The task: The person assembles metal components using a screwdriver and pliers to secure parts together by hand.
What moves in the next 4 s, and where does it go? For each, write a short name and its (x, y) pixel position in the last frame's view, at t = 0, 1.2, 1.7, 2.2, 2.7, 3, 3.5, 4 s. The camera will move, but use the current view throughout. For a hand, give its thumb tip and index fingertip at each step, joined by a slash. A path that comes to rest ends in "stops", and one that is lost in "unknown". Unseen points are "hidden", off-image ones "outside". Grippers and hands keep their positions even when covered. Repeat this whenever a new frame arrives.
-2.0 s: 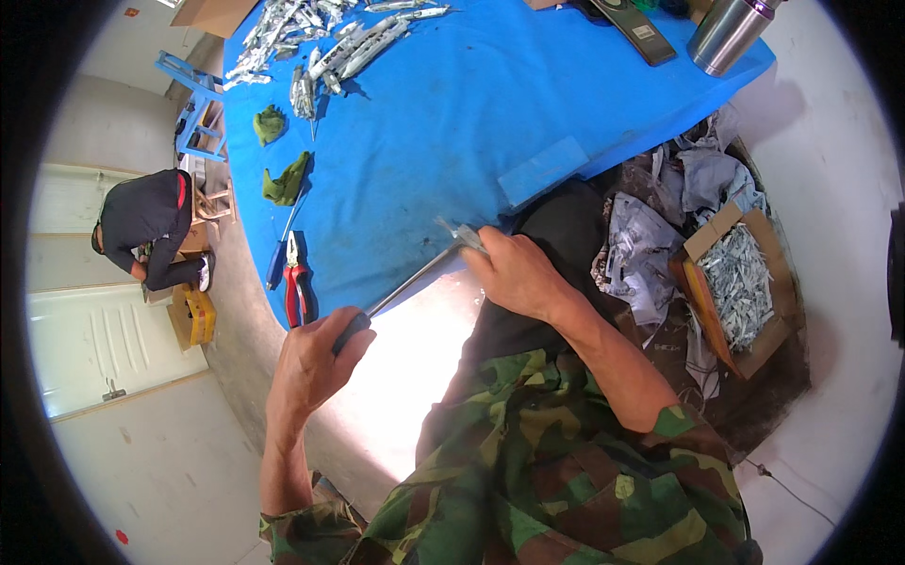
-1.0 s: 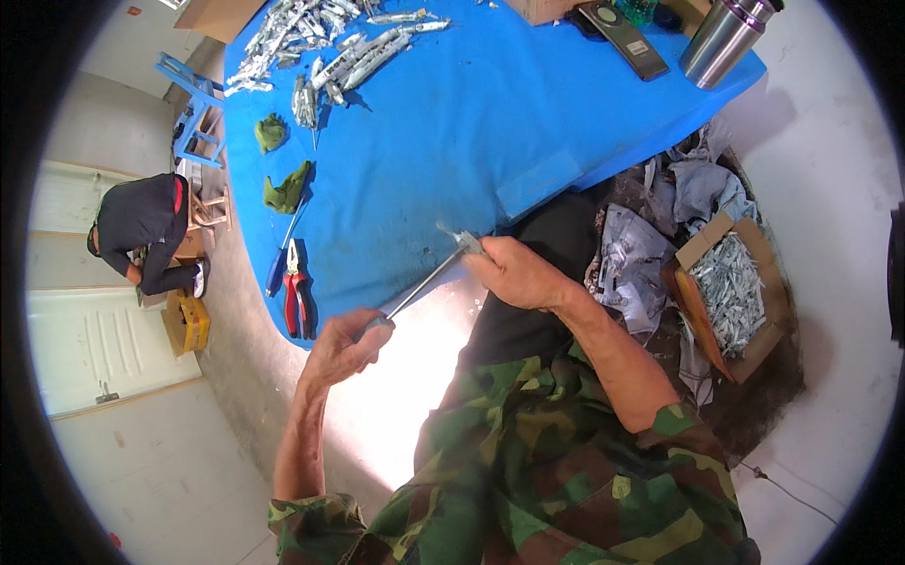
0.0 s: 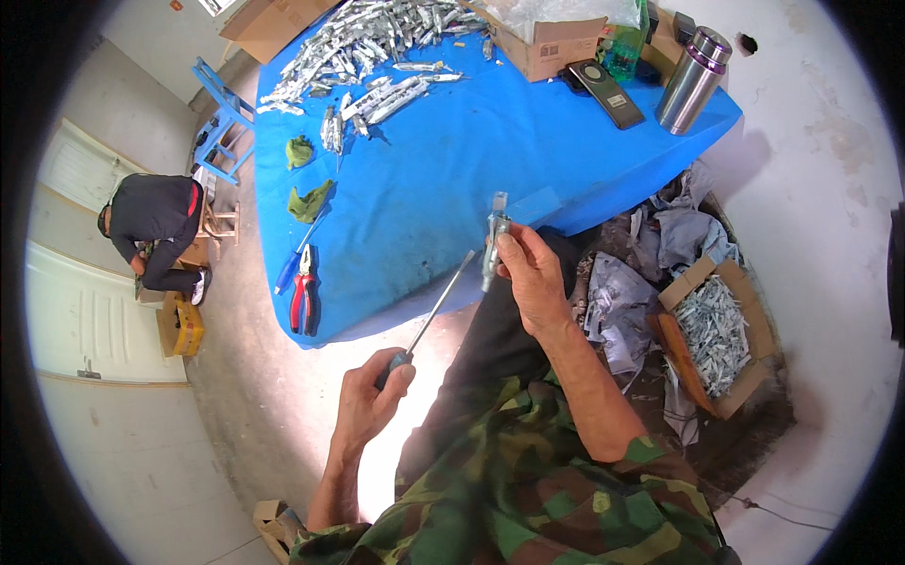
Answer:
gray metal component with pronged tip: (495, 242) (480, 257) (479, 261) (479, 257) (480, 255) (479, 256) (469, 258) (471, 256)
left hand: (407, 365)/(406, 358) (407, 355)/(407, 349) (399, 353)/(397, 348) (409, 346)/(428, 367) (411, 357)/(417, 361) (420, 355)/(425, 359) (421, 352)/(427, 358) (429, 360)/(429, 353)
right hand: (501, 239)/(493, 227) (483, 262)/(488, 250) (481, 267)/(484, 257) (482, 260)/(486, 254) (482, 258)/(487, 253) (480, 260)/(485, 256) (479, 275)/(485, 254) (471, 272)/(484, 274)

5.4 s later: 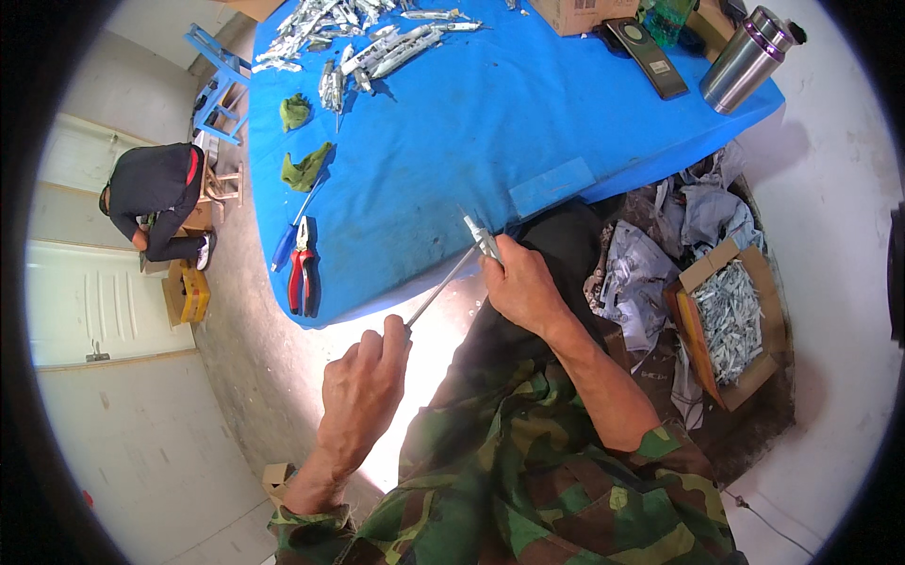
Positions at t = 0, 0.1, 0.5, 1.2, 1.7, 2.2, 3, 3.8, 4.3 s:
teal-handled screwdriver: (419, 312) (418, 313) (412, 309) (369, 204) stops
gray metal component with pronged tip: (486, 244) (486, 246) (488, 246) (474, 254) (459, 283) (469, 310) (464, 305) (446, 290) (462, 300)
thin silver metal strip: hidden hidden hidden hidden hidden (479, 274) (521, 269) hidden hidden
left hand: (405, 348)/(394, 332) (404, 347)/(393, 329) (399, 345)/(387, 325) (363, 235)/(344, 219) (430, 253)/(441, 261) (425, 266)/(440, 269) (406, 265)/(427, 264) (396, 250)/(415, 245) (395, 266)/(415, 266)
right hand: (483, 258)/(495, 260) (482, 259)/(494, 260) (477, 261)/(487, 268) (475, 277)/(471, 271) (463, 298)/(461, 268) (482, 277)/(465, 289) (529, 262)/(503, 272) (682, 299)/(667, 292) (598, 246)/(586, 231)

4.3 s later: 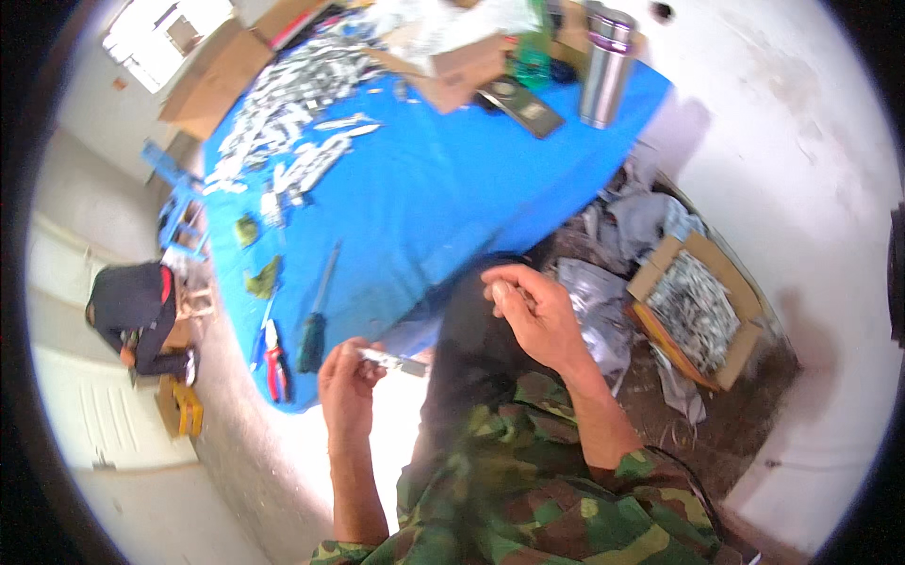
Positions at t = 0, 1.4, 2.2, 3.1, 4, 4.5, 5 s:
gray metal component with pronged tip: (406, 364) (398, 374) (392, 394) (393, 392) (396, 384) stops
left hand: (345, 347)/(361, 344) (380, 398)/(369, 380) (381, 411)/(369, 397) (382, 408)/(375, 405) (389, 399)/(380, 410) (389, 396)/(383, 408) (388, 391)/(389, 402)
right hand: (496, 289)/(487, 280) (397, 385)/(387, 364) (398, 391)/(395, 392) (399, 397)/(398, 383) (400, 390)/(398, 373) (400, 389)/(397, 371) (397, 381)/(398, 365)

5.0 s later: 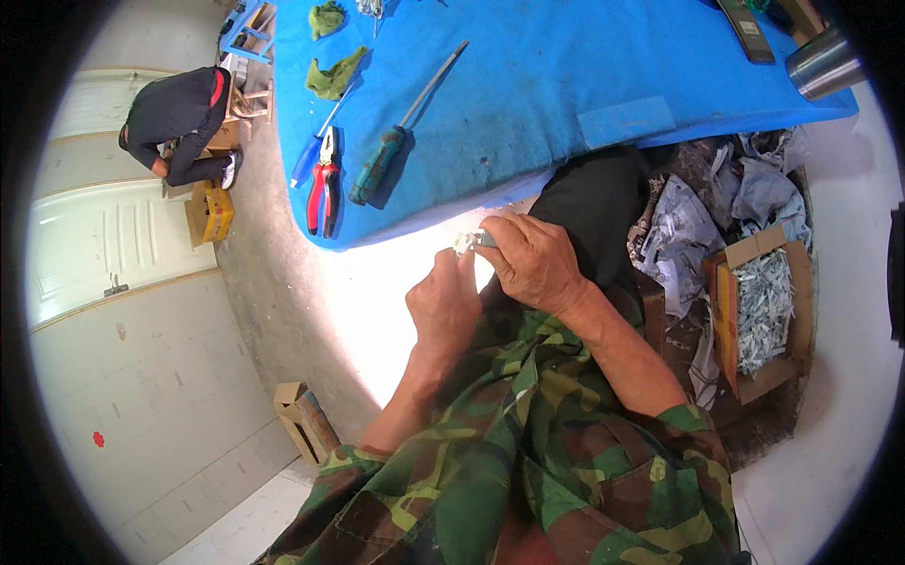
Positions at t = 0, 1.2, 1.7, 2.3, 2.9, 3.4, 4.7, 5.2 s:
gray metal component with pronged tip: (481, 240) (498, 233) (494, 239) (481, 244) (485, 244) (497, 234) (471, 232) (481, 225)
small silvery-white metal bracket: hidden (440, 250) (450, 234) (439, 238) (438, 234) (408, 225) (316, 164) (834, 350)
left hand: (464, 254)/(459, 266) (449, 253)/(462, 258) (467, 238)/(470, 243) (458, 241)/(457, 243) (456, 242)/(455, 237) (424, 231)/(427, 226) (319, 176)/(328, 171) (745, 328)/(762, 279)
right hand: (481, 246)/(491, 228) (491, 236)/(496, 221) (499, 240)/(498, 224) (490, 254)/(482, 229) (487, 255)/(485, 233) (490, 247)/(494, 219) (468, 246)/(473, 221) (476, 239)/(490, 219)

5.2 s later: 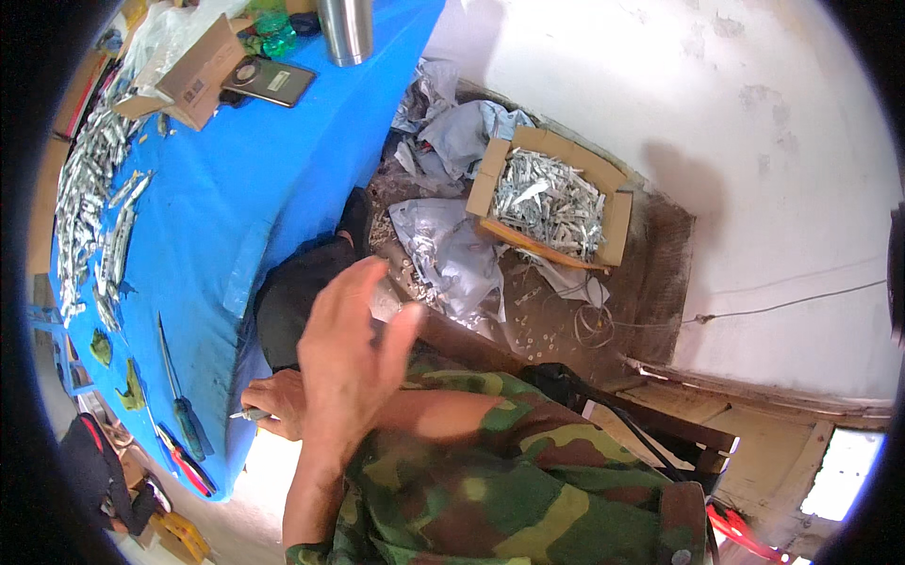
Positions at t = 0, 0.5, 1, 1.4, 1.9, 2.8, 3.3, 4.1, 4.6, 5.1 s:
teal-handled screwdriver: (177, 391) (177, 391) (177, 391) (177, 391) (177, 391) (177, 391) (177, 391) (148, 457) (136, 450) (132, 442)
gray metal component with pronged tip: (253, 414) (239, 412) (257, 402) (257, 397) (214, 369) (220, 365) (219, 368) stops
left hand: (407, 307)/(380, 263) (352, 365)/(337, 339) (581, 529)/(557, 515) (244, 427)/(223, 416) (205, 441)/(185, 439) (181, 466)/(175, 467) (202, 433)/(184, 433) (147, 492)/(142, 485) (137, 476)/(132, 472) (129, 462)/(124, 459)
right hand: (261, 424)/(253, 406) (265, 415)/(254, 398) (263, 412)/(255, 398) (261, 405)/(245, 391) (226, 376)/(209, 362) stops

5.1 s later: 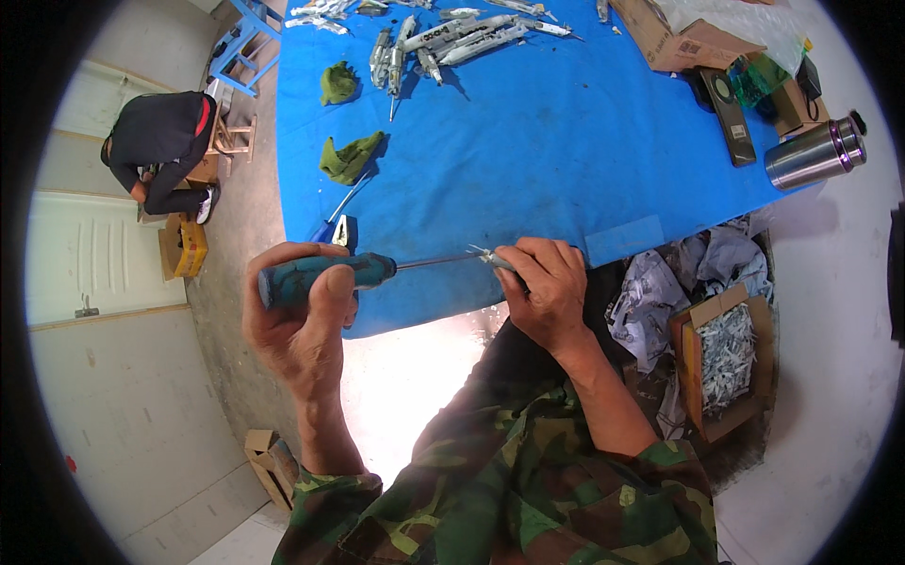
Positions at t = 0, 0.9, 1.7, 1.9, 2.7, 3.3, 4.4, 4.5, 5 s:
teal-handled screwdriver: (385, 268) (395, 261) (393, 260) (395, 259) (414, 260) (409, 239) (496, 203) (490, 196) (472, 211)
red-handled pliers: (341, 236) hidden hidden hidden hidden hidden (347, 257) (341, 258) (388, 206)
left hand: (327, 266)/(305, 245) (374, 227)/(334, 204) (361, 239)/(332, 220) (362, 238)/(333, 220) (403, 236)/(366, 217) (442, 227)/(398, 211) (357, 281)/(330, 269) (347, 284)/(323, 270) (346, 322)/(282, 238)
right hand: (506, 269)/(506, 253) (505, 268)/(501, 248) (502, 262)/(501, 252) (502, 261)/(501, 252) (502, 262)/(500, 252) (452, 275)/(449, 224) (417, 204)/(438, 212) (416, 202)/(438, 209) (402, 213)/(415, 208)

